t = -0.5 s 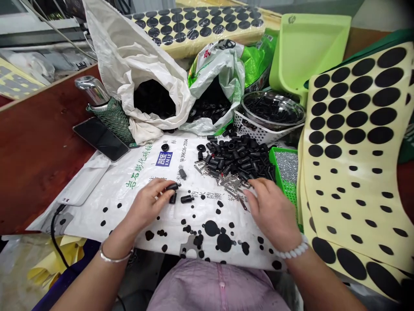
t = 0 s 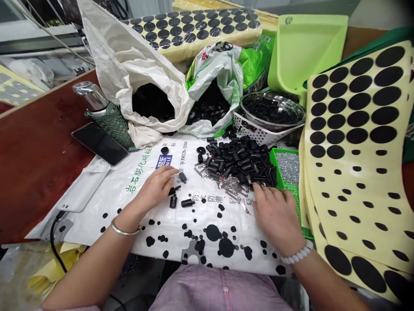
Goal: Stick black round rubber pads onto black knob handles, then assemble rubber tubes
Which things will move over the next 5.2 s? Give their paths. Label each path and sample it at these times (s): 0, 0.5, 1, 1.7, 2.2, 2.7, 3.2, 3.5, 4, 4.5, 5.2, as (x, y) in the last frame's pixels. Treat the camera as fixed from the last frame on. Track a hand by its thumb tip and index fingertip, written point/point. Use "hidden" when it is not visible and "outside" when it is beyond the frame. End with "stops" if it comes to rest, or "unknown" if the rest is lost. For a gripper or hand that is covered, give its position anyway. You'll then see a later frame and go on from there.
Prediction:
black knob handle: (173, 190) (173, 190) (157, 188) (171, 228) (197, 240) (207, 228) (214, 227) (214, 232) (213, 232) (209, 231) (212, 240)
left hand: (176, 178)/(181, 172) (172, 192)/(171, 189) (167, 192)/(168, 187) (186, 226)/(189, 219) (203, 237)/(205, 229) (207, 229)/(208, 220) (206, 225)/(207, 214) (211, 229)/(217, 221) (203, 224)/(201, 235) (200, 217)/(197, 236) (203, 224)/(201, 240)
right hand: (257, 198)/(255, 184) (203, 191)/(199, 191) (178, 184)/(178, 188) (199, 220)/(194, 224) (215, 228)/(211, 234) (215, 216)/(219, 228) (216, 228)/(211, 216) (215, 231)/(210, 225) (217, 232)/(211, 221) (218, 234)/(207, 220) (215, 237)/(206, 235)

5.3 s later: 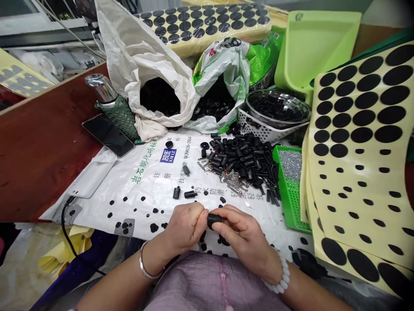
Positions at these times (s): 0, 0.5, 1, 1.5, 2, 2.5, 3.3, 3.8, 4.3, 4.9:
black knob handle: (214, 219) (174, 178) (184, 171) (181, 182) (177, 183) (173, 184) stops
black knob handle: hidden hidden hidden hidden (220, 160) (218, 166) (241, 211) (242, 214) (241, 221) (237, 229)
left hand: (204, 210)/(202, 224) (179, 179)/(176, 178) (192, 176)/(192, 165) (194, 183)/(192, 178) (221, 169)/(222, 171) (220, 169)/(220, 163) (239, 204)/(237, 207) (241, 210)/(236, 210) (241, 220)/(237, 215) (236, 220)/(229, 224)
right hand: (215, 221)/(208, 218) (223, 186)/(221, 179) (247, 178)/(243, 175) (271, 196)/(270, 197) (272, 198)/(263, 199) (246, 205)/(241, 204) (253, 218)/(246, 212) (254, 220)/(249, 222) (250, 221)/(251, 237) (246, 230)/(248, 248)

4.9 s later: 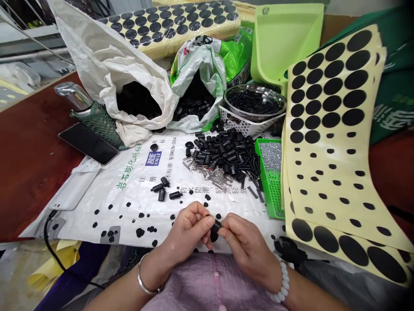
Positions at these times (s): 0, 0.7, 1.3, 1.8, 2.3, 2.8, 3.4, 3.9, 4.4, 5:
black knob handle: (215, 225) (208, 212) (218, 208) (216, 211) (216, 215) (213, 223) (209, 217) (202, 219) (199, 215) (167, 203)
left hand: (214, 216)/(208, 221) (203, 202)/(209, 211) (214, 214)/(215, 202) (208, 212)/(208, 210) (207, 217)/(208, 216) (204, 224)/(210, 224) (202, 217)/(201, 219) (203, 211)/(197, 218) (195, 212)/(195, 217) (166, 205)/(170, 202)
right hand: (223, 225)/(226, 242) (222, 221)/(220, 210) (218, 214)/(215, 206) (219, 215)/(216, 208) (220, 219)/(214, 211) (215, 226)/(210, 225) (214, 221)/(207, 215) (216, 222)/(202, 220) (201, 216)/(199, 215) (165, 209)/(168, 204)

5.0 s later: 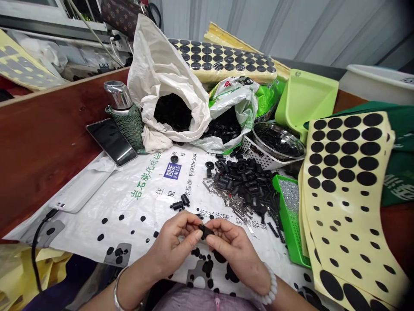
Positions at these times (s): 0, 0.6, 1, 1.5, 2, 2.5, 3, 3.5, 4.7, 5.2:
black knob handle: (206, 232) (200, 237) (203, 246) (204, 237) (177, 213) (171, 209) (165, 207) (168, 210) stops
black knob handle: hidden hidden hidden hidden hidden hidden hidden hidden (257, 236) (257, 246)
black rubber tube: hidden hidden hidden hidden hidden hidden (275, 224) (259, 240) (274, 243) (274, 253)
left hand: (201, 232)/(202, 228) (190, 229)/(187, 246) (193, 239)/(194, 251) (196, 231)/(197, 236) (186, 220)/(185, 210) (174, 211)/(173, 204) (165, 213)/(162, 200) (176, 201)/(171, 190) (262, 229)/(255, 228) (265, 241)/(256, 243)
right hand: (206, 238)/(203, 231) (204, 244)/(196, 231) (204, 245)/(198, 242) (207, 238)/(200, 236) (253, 227)/(249, 215) (278, 229)/(279, 232) (278, 228)/(275, 226) (262, 250)/(259, 239) (278, 249)/(271, 240) (280, 259)/(274, 253)

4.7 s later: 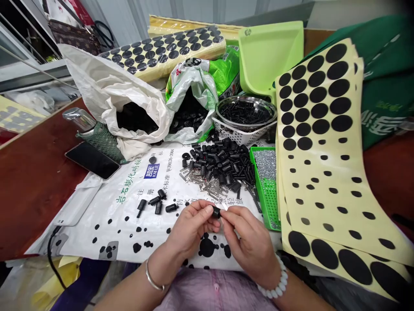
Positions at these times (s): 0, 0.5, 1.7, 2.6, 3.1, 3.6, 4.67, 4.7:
black knob handle: (142, 206) (142, 206) (142, 206) (139, 211) (181, 218) (188, 232) (192, 227) (192, 227)
black knob handle: (216, 213) (216, 221) (204, 221) (193, 234) (198, 212) stops
black rubber tube: (222, 215) (222, 224) (205, 223) hidden hidden hidden hidden hidden
left hand: (212, 205)/(212, 205) (212, 215)/(211, 219) (198, 221)/(199, 218) (143, 201)/(147, 197) (176, 213)/(178, 211) (184, 232)/(186, 229) (185, 223)/(191, 223) (185, 223)/(190, 223)
right hand: (226, 220)/(218, 213) (229, 228)/(219, 224) (208, 223)/(208, 229) (169, 230)/(168, 225) (187, 223)/(185, 225) (198, 237)/(197, 242) (200, 230)/(198, 230) (201, 230)/(198, 233)

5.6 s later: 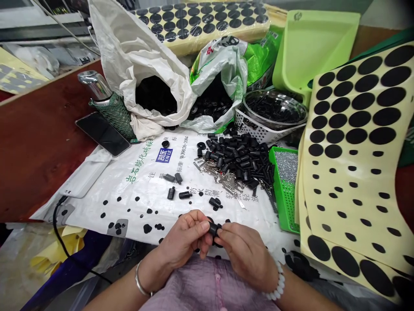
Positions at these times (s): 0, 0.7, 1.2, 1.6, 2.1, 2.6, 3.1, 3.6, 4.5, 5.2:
black knob handle: (213, 229) (206, 247) (204, 229) (202, 226) (189, 213) (165, 213) (165, 213) (165, 213) hidden hidden
black knob handle: (215, 204) (215, 204) (215, 204) (215, 204) (215, 204) (215, 204) (215, 204) (201, 199) (175, 191) hidden
black knob handle: hidden hidden hidden hidden hidden (253, 183) (262, 205) (255, 233) (255, 238) (261, 239)
left hand: (210, 219)/(207, 226) (211, 223)/(196, 252) (200, 209)/(206, 232) (193, 216)/(203, 232) (178, 204)/(187, 213) (159, 199)/(158, 194) (192, 206)/(190, 189) (213, 204)/(216, 202) (188, 204)/(168, 171) (211, 186)/(210, 173)
right hand: (223, 238)/(216, 235) (219, 259)/(214, 262) (214, 240)/(210, 237) (213, 233)/(209, 233) (221, 219)/(218, 207) (258, 190)/(251, 180) (257, 210)/(259, 197) (256, 240)/(253, 226) (255, 246)/(253, 230) (261, 245)/(259, 231)

